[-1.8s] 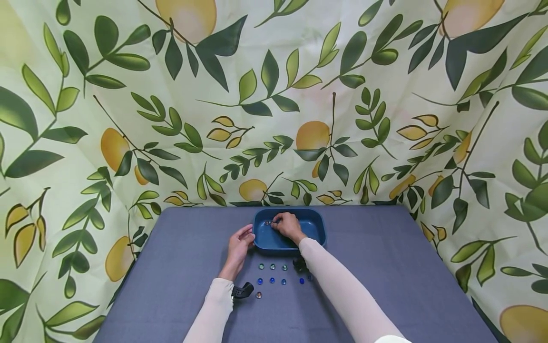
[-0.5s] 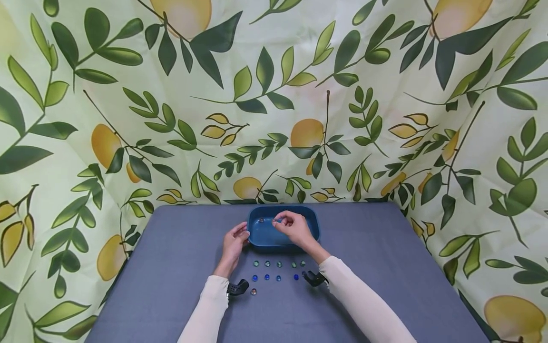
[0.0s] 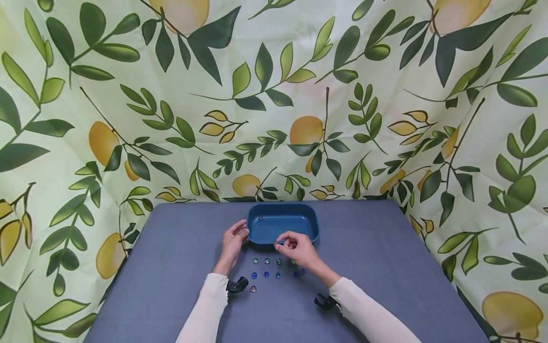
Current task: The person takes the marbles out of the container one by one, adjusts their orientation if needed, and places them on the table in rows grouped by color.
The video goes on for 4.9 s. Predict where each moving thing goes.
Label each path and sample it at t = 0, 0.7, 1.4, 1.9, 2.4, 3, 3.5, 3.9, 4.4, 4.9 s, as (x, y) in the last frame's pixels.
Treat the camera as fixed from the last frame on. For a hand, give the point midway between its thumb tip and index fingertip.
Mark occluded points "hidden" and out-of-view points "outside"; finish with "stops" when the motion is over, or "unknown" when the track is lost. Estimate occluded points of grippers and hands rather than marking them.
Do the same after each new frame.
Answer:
amber glass marble: (276, 244) (271, 274) (266, 284) (266, 286) stops
right hand: (278, 247) (272, 279) (268, 289) (268, 291) (269, 289) (280, 254) (275, 225) (270, 214) (266, 213) (264, 217)

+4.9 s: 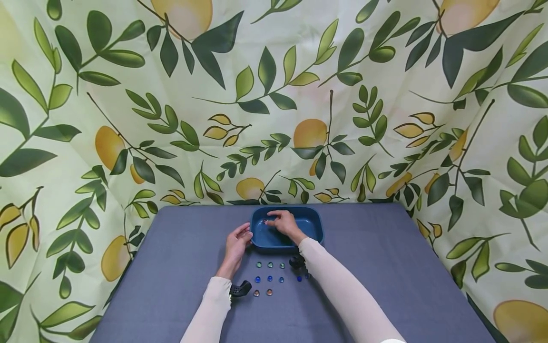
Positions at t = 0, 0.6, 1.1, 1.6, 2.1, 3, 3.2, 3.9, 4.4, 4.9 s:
amber glass marble: (265, 222) (265, 222) (265, 223) (265, 223) (266, 219) (269, 222) (271, 228) (279, 253) (281, 276) (283, 288)
right hand: (268, 220) (265, 222) (265, 223) (266, 224) (267, 219) (270, 224) (273, 230) (281, 256) (282, 281) (284, 295)

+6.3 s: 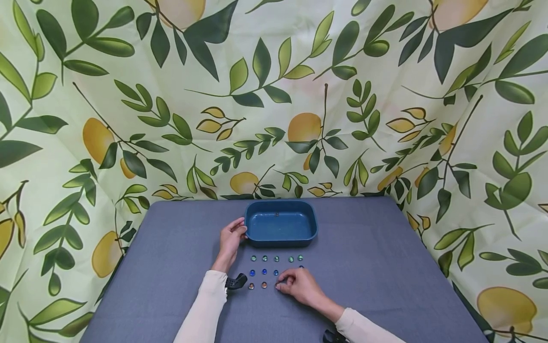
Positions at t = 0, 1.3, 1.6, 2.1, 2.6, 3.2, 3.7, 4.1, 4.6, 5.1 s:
amber glass marble: hidden hidden hidden hidden hidden (261, 215) (277, 217) stops
right hand: (280, 287) (298, 236) (296, 228) (287, 215) (274, 213) (272, 213) (280, 217) stops

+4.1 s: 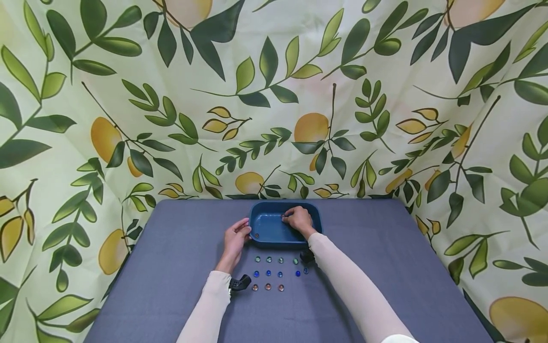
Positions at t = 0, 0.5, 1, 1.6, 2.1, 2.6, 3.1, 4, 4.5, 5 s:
amber glass marble: (284, 218) (283, 217) (282, 217) (283, 215) (285, 209) (290, 209) (296, 222) (294, 265) (296, 282) (297, 286)
right hand: (286, 219) (285, 218) (285, 217) (286, 216) (287, 212) (293, 211) (300, 225) (296, 270) (297, 288) (300, 291)

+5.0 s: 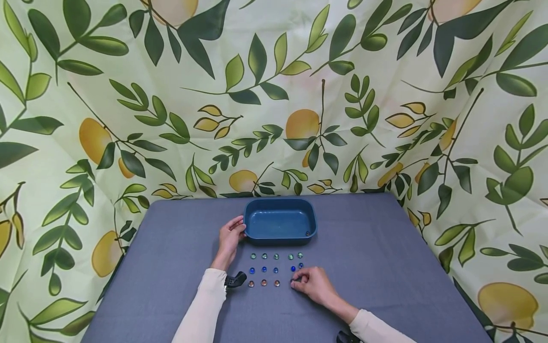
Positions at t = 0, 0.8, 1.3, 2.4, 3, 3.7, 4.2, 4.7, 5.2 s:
right hand: (294, 286) (300, 271) (300, 253) (287, 216) (280, 214) (267, 221) stops

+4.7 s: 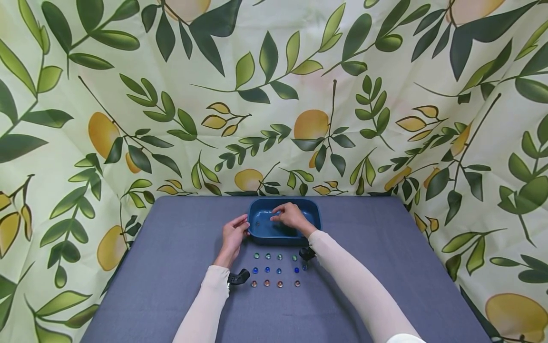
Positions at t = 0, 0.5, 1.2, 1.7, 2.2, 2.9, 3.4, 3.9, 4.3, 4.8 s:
amber glass marble: (310, 235) (310, 235) (278, 217) (280, 215) (275, 213) (275, 209) (281, 207) (291, 215) (299, 231) (302, 253)
right hand: (273, 217) (273, 219) (281, 219) (282, 215) (278, 214) (278, 210) (283, 208) (293, 216) (300, 234) (304, 257)

